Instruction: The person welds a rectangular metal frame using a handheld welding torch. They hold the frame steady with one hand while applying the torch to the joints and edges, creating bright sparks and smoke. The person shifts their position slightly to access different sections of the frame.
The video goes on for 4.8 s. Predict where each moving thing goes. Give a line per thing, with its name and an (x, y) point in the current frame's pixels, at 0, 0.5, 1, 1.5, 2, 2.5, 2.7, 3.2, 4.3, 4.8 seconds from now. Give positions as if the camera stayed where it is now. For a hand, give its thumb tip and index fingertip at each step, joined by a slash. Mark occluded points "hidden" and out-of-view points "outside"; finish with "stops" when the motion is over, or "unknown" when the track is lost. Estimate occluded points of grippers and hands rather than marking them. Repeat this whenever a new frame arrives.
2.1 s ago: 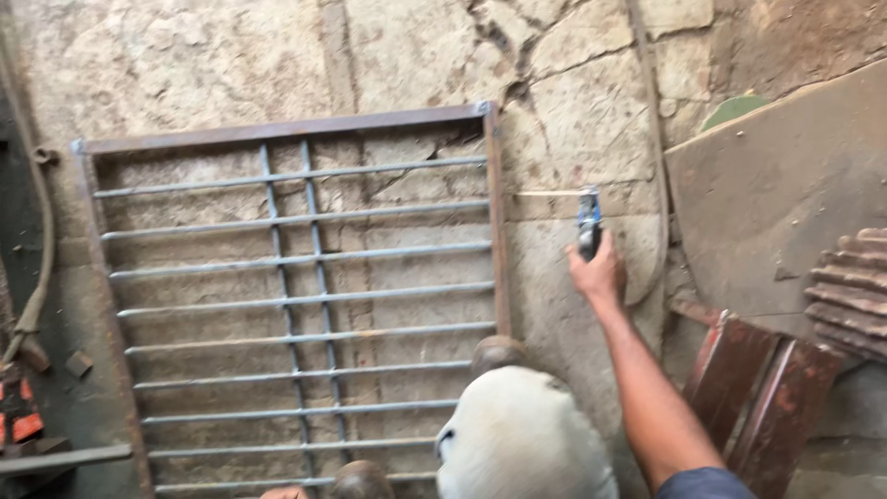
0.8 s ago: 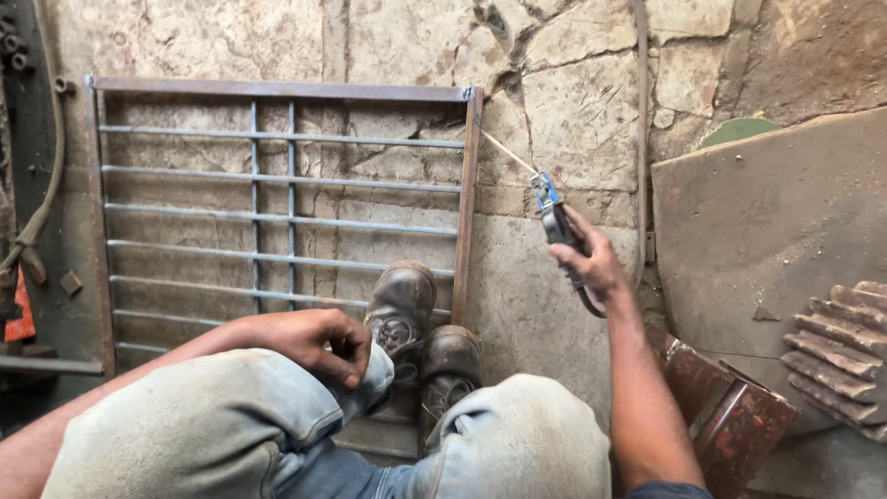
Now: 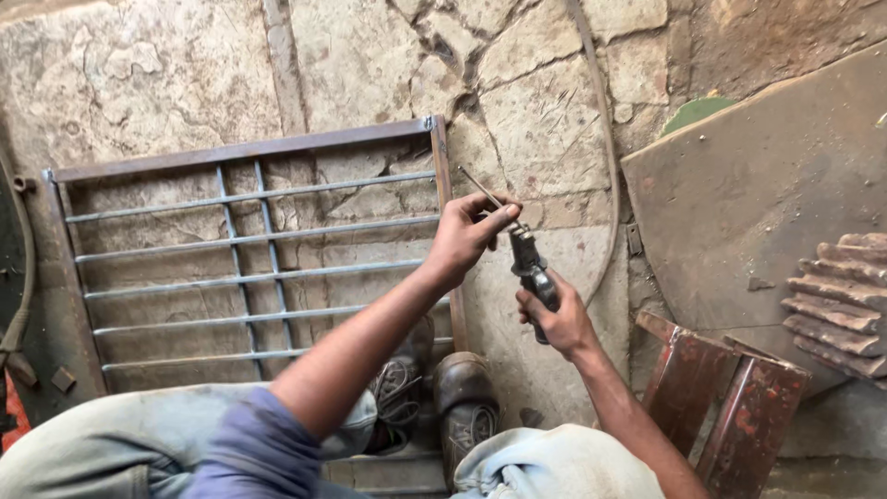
blue and black electrode holder with welding rod: (529, 266) (533, 255) (534, 254) (527, 249) (517, 254) (514, 261) (515, 260) (514, 213) (481, 199) (478, 211)
small dark metal tab: hidden hidden hidden (440, 241) (430, 218) (441, 207) stops
left hand: (517, 211)/(518, 209) (495, 210)/(499, 213) (498, 211)/(502, 212) (434, 234)/(431, 219) (423, 220)/(423, 219) (439, 204)/(435, 213) stops
right hand: (519, 292)/(519, 274) (516, 278)/(519, 277) (517, 281)/(525, 274) (513, 273)/(528, 236) (501, 291)/(521, 240) (497, 298)/(524, 245) (503, 294)/(526, 246) (493, 257)/(527, 192) (476, 253)/(501, 185) (475, 254)/(496, 185)

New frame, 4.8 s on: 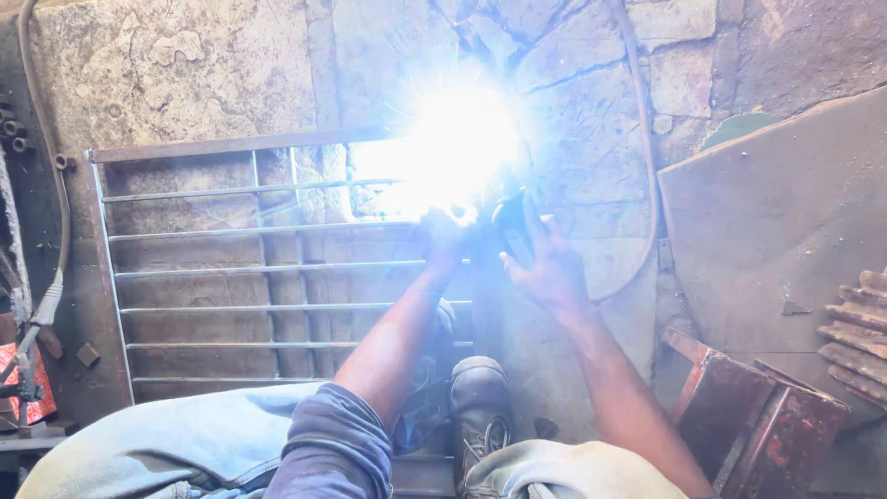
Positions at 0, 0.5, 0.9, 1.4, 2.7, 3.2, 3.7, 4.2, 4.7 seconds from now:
blue and black electrode holder with welding rod: (510, 215) (505, 204) (563, 272) (555, 287) (547, 284) stops
right hand: (504, 259)/(530, 190) (502, 257)/(530, 190) (540, 313)/(579, 258) (537, 326)/(566, 274) (531, 324)/(556, 269) (529, 322)/(558, 270) (529, 323)/(555, 271) (535, 322)/(560, 265) (532, 321)/(562, 267)

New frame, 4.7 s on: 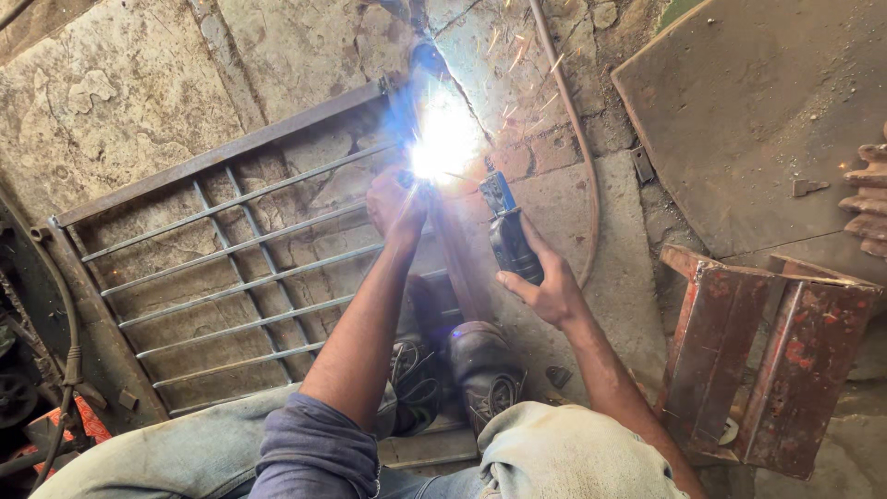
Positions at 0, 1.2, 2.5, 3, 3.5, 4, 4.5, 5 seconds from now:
left hand: (424, 174)/(414, 174) (427, 177)/(416, 170) (416, 183)/(408, 175) (412, 185)/(408, 173) (409, 187)/(406, 170) (405, 172)/(401, 170) (398, 172)/(401, 166) (372, 159)/(369, 150)

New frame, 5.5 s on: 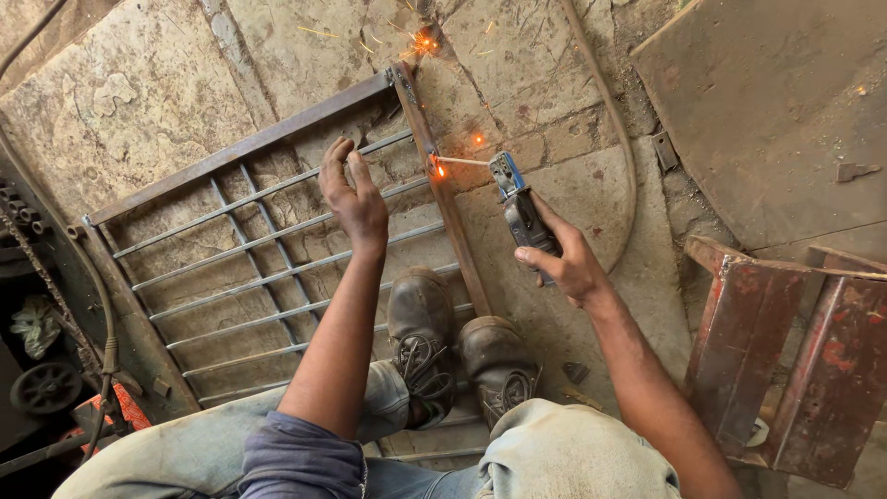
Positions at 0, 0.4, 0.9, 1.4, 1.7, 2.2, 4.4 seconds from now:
blue and black electrode holder with welding rod: (520, 208) (520, 208) (522, 209) (522, 212) (522, 210) (522, 212) (395, 246)
right hand: (521, 256)/(529, 192) (523, 254)/(525, 192) (526, 254)/(530, 190) (524, 257)/(525, 195) (527, 255)/(522, 193) (526, 259)/(527, 197) (400, 270)/(406, 220)

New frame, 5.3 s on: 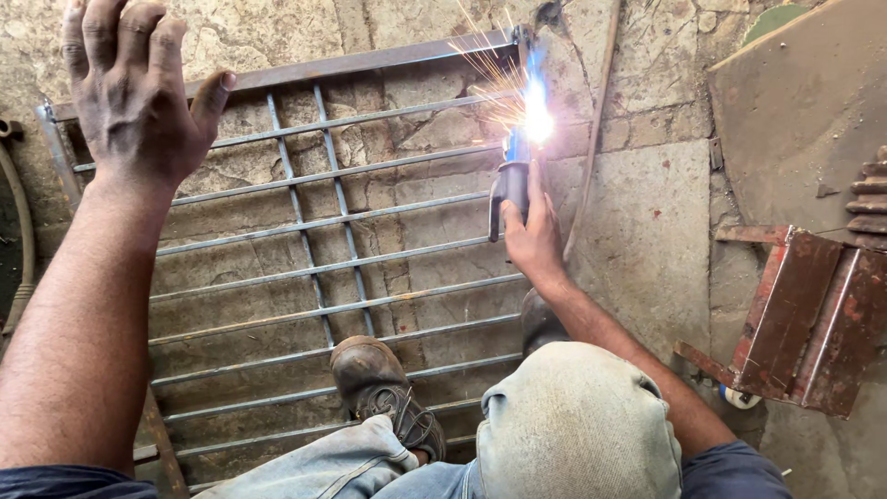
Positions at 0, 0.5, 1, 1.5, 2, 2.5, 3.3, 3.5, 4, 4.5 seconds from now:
blue and black electrode holder with welding rod: (511, 184) (513, 183) (522, 186) (524, 202) (540, 197) (554, 183) (612, 152) (700, 180) (608, 340) (535, 306)
small dark metal tab: hidden hidden hidden hidden hidden hidden hidden (591, 396) (591, 396) (609, 392)
left hand: (208, 97)/(166, 55) (216, 100)/(173, 58) (206, 36)/outside outside outside outside outside outside (689, 399)/(673, 405) (600, 374)/(604, 389)
right hand: (507, 205)/(540, 155) (510, 203)/(539, 160) (515, 202)/(543, 163) (523, 212)/(546, 172) (515, 187)/(514, 166) (595, 222)/(548, 133) (681, 137)/(598, 115) (775, 167)/(672, 150) (641, 324)/(596, 324) (566, 304)/(534, 301)

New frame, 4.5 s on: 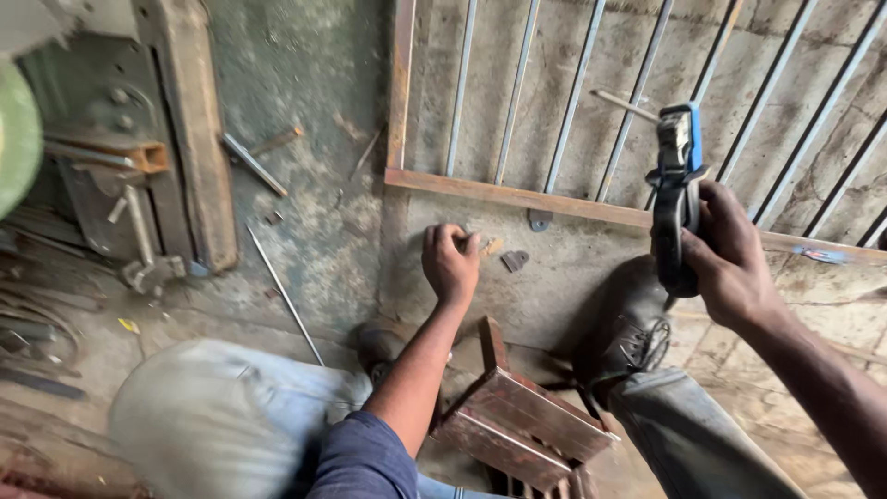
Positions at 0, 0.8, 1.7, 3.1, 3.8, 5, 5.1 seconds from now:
blue and black electrode holder with welding rod: (676, 197) (598, 305) (536, 257) (534, 256) (527, 256) stops
small dark metal tab: (462, 243) (443, 177) hidden (461, 205) stops
left hand: (474, 236)/(458, 236) (457, 180)/(458, 166) (432, 191)/(438, 195) (441, 195)/(448, 203) (442, 197)/(451, 198) (444, 199)/(445, 209) (447, 194)/(447, 204)
right hand: (676, 237)/(674, 196) (589, 327)/(584, 303) (531, 311)/(558, 241) (532, 310)/(557, 243) (528, 307)/(550, 241) stops

